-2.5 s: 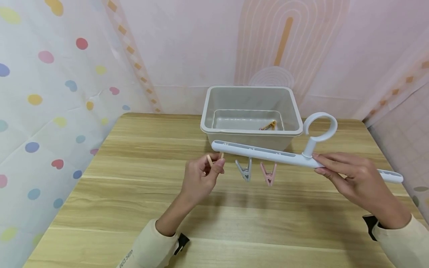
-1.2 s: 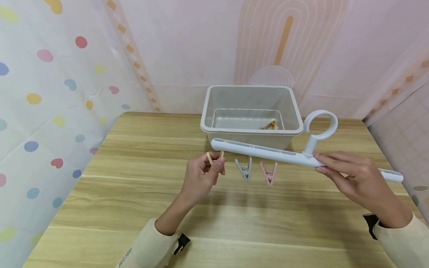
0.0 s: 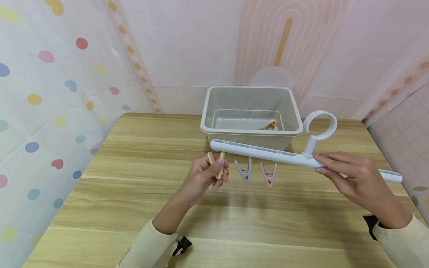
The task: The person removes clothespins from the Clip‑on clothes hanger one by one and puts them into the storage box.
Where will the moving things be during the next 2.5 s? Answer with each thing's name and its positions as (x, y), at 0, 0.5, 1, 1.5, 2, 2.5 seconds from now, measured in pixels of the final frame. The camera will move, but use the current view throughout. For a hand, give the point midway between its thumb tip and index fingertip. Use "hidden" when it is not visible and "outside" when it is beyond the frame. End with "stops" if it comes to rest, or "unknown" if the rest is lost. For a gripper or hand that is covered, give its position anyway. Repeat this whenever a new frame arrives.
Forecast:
left hand: (217, 164) (211, 162) (216, 164) (214, 162) (207, 158) (210, 160)

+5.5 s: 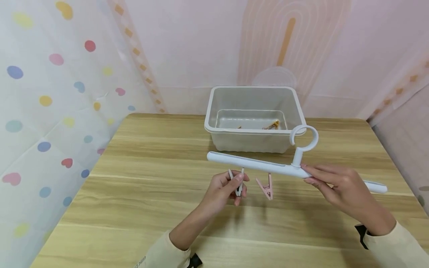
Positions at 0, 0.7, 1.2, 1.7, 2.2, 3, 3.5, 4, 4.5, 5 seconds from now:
grey-blue clothespin: (237, 184) (231, 173) (233, 172) (232, 171) (230, 171) (232, 175) (231, 171) (232, 172) (233, 175) (230, 172)
left hand: (236, 177) (227, 174) (233, 173) (231, 174) (224, 175) (232, 175) (225, 175) (231, 175) (234, 173) (226, 173)

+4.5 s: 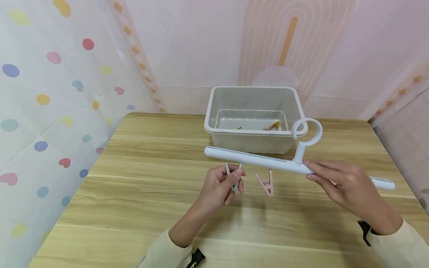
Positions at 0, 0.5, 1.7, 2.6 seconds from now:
left hand: (234, 174) (226, 175) (224, 176) (227, 170)

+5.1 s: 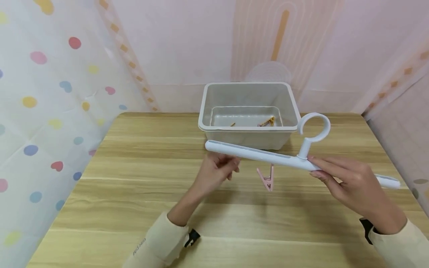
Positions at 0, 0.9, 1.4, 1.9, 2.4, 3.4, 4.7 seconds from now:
white clip-on clothes hanger: (302, 162) (288, 164) stops
pink clothespin: (267, 180) (255, 185) (250, 178) (250, 179) (250, 180) (249, 179) (248, 178)
left hand: (229, 162) (254, 182) (243, 186) (249, 183) (249, 181) (248, 181) (239, 185)
right hand: (300, 168) (286, 168) stops

